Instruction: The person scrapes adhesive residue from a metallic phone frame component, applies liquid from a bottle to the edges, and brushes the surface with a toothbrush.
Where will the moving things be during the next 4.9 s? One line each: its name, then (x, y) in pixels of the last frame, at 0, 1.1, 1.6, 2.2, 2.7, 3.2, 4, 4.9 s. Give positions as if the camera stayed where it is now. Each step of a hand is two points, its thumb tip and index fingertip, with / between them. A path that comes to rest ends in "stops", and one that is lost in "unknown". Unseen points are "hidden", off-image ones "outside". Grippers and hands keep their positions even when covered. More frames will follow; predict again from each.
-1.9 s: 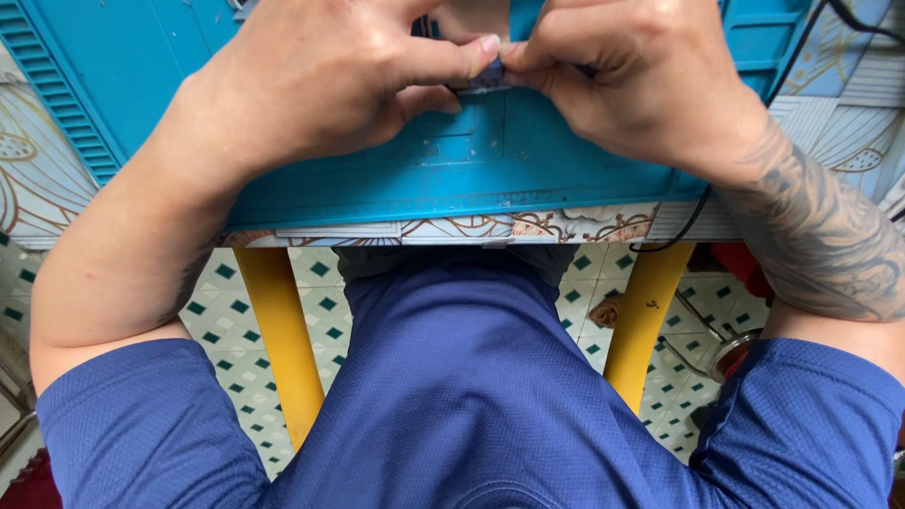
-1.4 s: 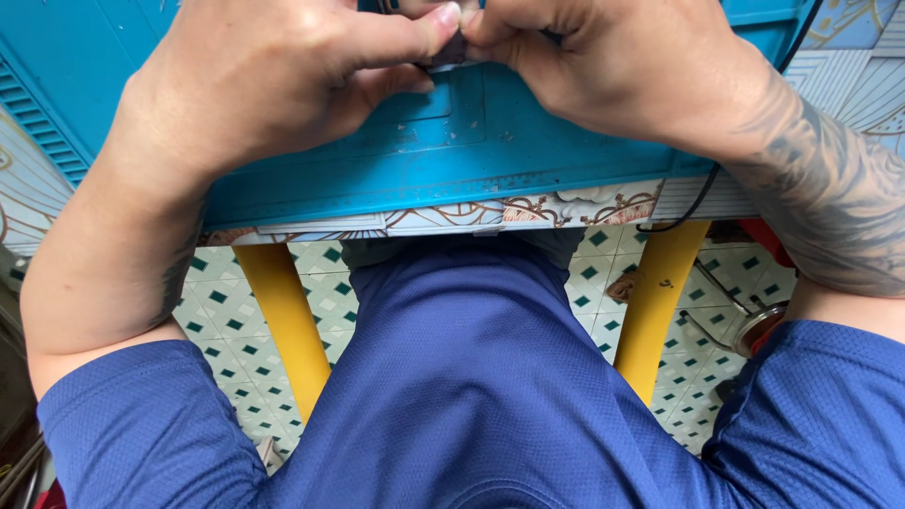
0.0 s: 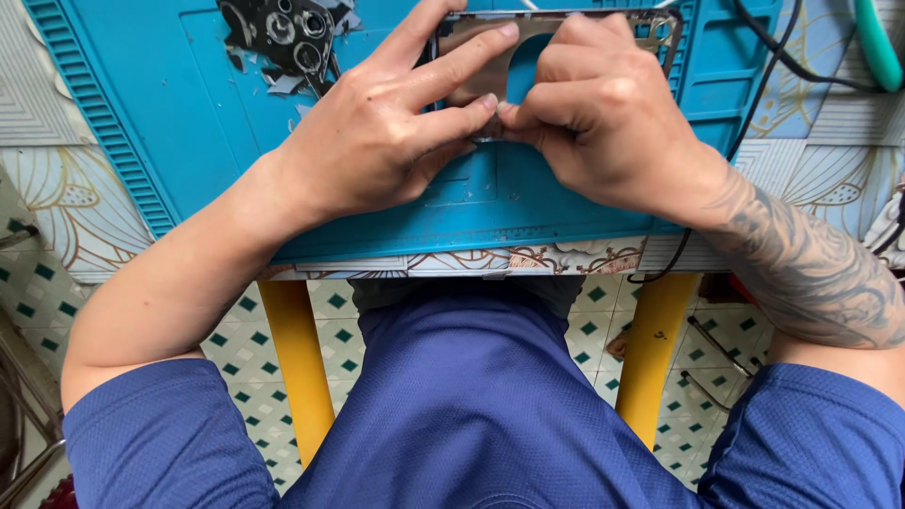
metal phone frame: (544, 71) (542, 67) (547, 67) (559, 60) (543, 87) (567, 88) (566, 90) (565, 74)
razor blade: (493, 129) (492, 127) (492, 130) (489, 117) (514, 91) (546, 43) (544, 48) (502, 120)
left hand: (479, 119)/(492, 105) (469, 136)/(471, 117) (472, 129)/(474, 114) (476, 114)/(485, 95) (484, 143)/(501, 55) (526, 135)/(511, 129) (497, 116)/(504, 129) outside
right hand: (495, 106)/(546, 130) (507, 102)/(528, 128) (502, 114)/(511, 119) (505, 119)/(508, 121) (530, 82)/(536, 82) (568, 28)/(579, 27) (567, 35)/(575, 31) (510, 116)/(518, 108)

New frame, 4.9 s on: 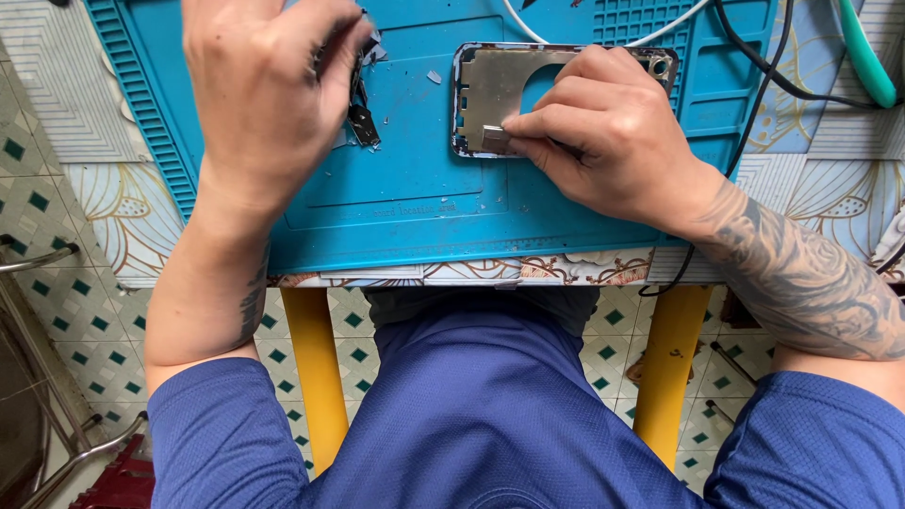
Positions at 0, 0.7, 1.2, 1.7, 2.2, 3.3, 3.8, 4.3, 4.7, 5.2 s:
metal phone frame: (554, 96) (552, 94) (551, 97) (553, 98) (549, 99) (561, 100) (570, 103) (567, 107) stops
razor blade: (498, 139) (501, 146) (505, 148) (510, 145) (512, 150) (510, 154) (542, 76) (543, 75) (540, 94) (506, 144)
left hand: (373, 23)/(349, 27) (492, 176)/(489, 119) (499, 148)/(493, 131) (498, 144)/(497, 124) (495, 137)/(500, 126) (499, 137)/(495, 139) (516, 147)/(509, 131) (510, 144)/(499, 142) (417, 64)/(417, 59) (490, 160)/(484, 69)
right hand: (505, 135)/(512, 127) (509, 136)/(513, 129) (508, 128)/(512, 134) (502, 121)/(510, 131) (508, 126)/(527, 138) (518, 141)/(515, 144) (558, 54)/(562, 55) (559, 54)/(562, 53) (558, 64)/(560, 64) (509, 133)/(510, 124)

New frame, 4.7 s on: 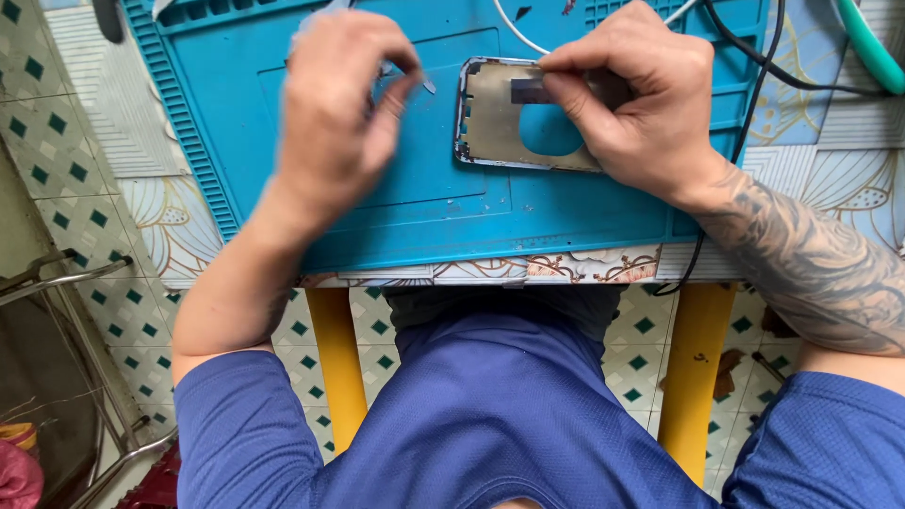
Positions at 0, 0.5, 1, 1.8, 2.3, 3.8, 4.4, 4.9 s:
metal phone frame: (554, 119) (554, 119) (544, 97) (547, 89) (541, 91) (538, 123) (517, 109) (501, 115)
razor blade: (530, 92) (501, 140) (505, 146) (506, 142) (495, 150) hidden hidden (441, 82)
left hand: (414, 70)/(413, 65) (486, 156)/(475, 72) (487, 159)/(493, 106) (495, 143)/(485, 124) (492, 140)/(482, 128) (359, 35)/(348, 39) (463, 178)/outside (463, 185)/(443, 10)
right hand: (546, 63)/(547, 63) (503, 130)/(505, 122) (507, 144)/(519, 137) (509, 141)/(515, 132) (506, 162)/(508, 154) unknown

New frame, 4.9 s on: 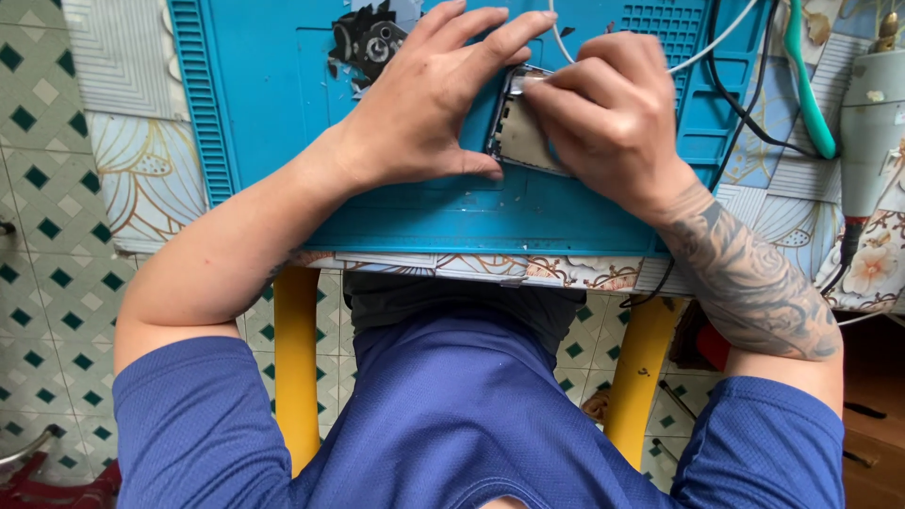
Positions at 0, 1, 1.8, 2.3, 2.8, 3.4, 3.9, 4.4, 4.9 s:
metal phone frame: (559, 127) (575, 129) (574, 149) (574, 157) (597, 151) stops
razor blade: (522, 86) hidden hidden hidden hidden (728, 244) (738, 229) (698, 208) (697, 226)
left hand: (498, 189)/(541, 22) (503, 181)/(544, 40) (509, 189)/(521, 89) (501, 183)/(519, 98) (371, 194)/(316, 214) (572, 254)/(554, 236) (290, 203)/(231, 182) (265, 149)/(220, 154) (239, 161)/(249, 177)
right hand: (524, 105)/(524, 100) (570, 148)/(560, 156) (565, 116)/(540, 124) (636, 119)/(618, 141) (724, 241)/(738, 251) (713, 231)/(722, 238) (715, 219)/(736, 227) (689, 210)/(699, 207) (684, 233)/(696, 224)

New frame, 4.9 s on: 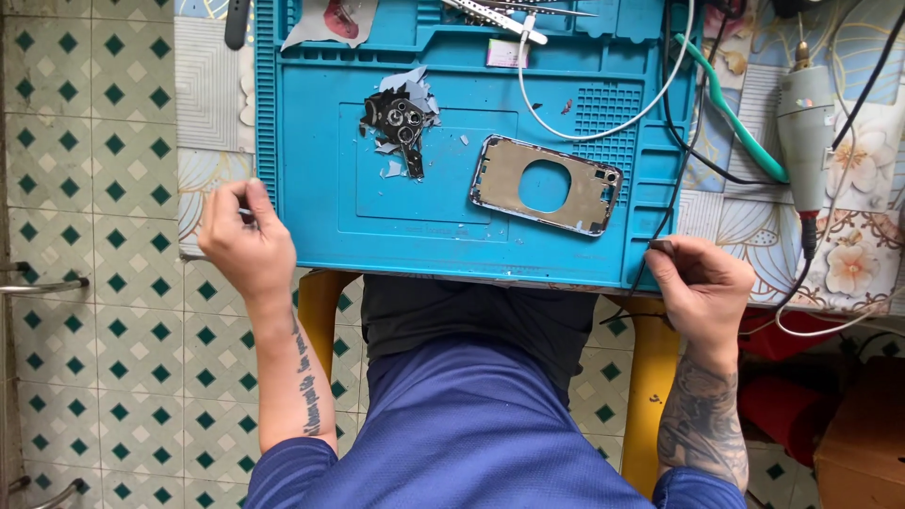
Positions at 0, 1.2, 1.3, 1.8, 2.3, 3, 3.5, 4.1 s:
metal phone frame: (546, 185) (546, 185) (546, 185) (546, 185) (546, 185) (535, 172) (537, 169) (540, 154)
razor blade: (660, 246) (681, 216) (699, 223) (698, 214) (723, 188) (639, 33) stops
left hand: (255, 182)/(263, 198) (439, 305)/(444, 284) (443, 315)/(450, 295) (584, 250)/(624, 145) (545, 244)/(598, 142) (510, 211)/(499, 141) (513, 221)/(482, 134) (520, 214)/(487, 132)
right hand: (649, 252)/(658, 242) (676, 227)/(660, 224) (688, 233)/(662, 225) (683, 226)/(654, 217) (703, 192)/(705, 193) (635, 9)/(666, 0) unknown

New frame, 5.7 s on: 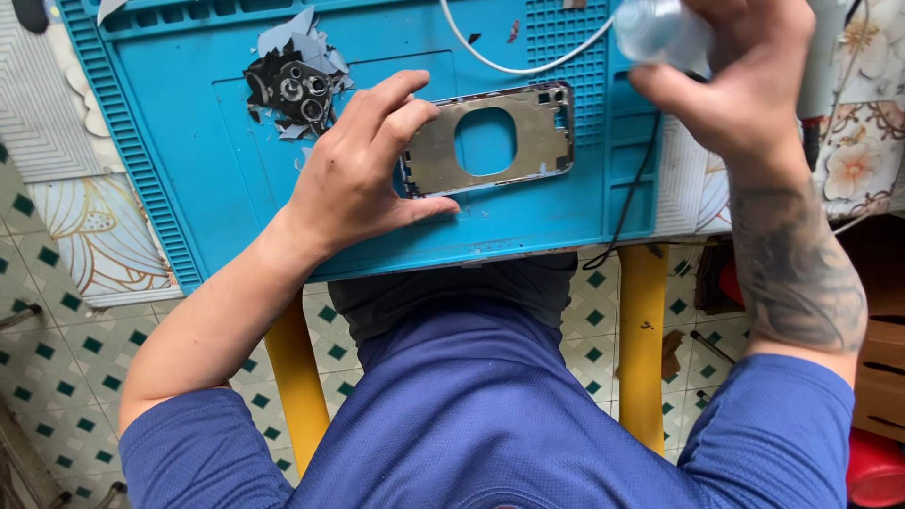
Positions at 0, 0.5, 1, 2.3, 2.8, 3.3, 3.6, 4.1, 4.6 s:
metal phone frame: (485, 140) (493, 122) (493, 122) (488, 126) (493, 115) (499, 113) (500, 126) (511, 125) (515, 122)
green toothbrush: hidden hidden outside (507, 141) (500, 153) (468, 159) (471, 191) (526, 191) (523, 220)
left hand: (464, 205)/(428, 108) (441, 175)/(418, 103) (437, 199)/(377, 178) (483, 214)/(410, 169) (472, 211)/(413, 163) (473, 205)/(418, 148) (475, 223)/(418, 155) (468, 224)/(411, 159) (471, 215)/(403, 168)

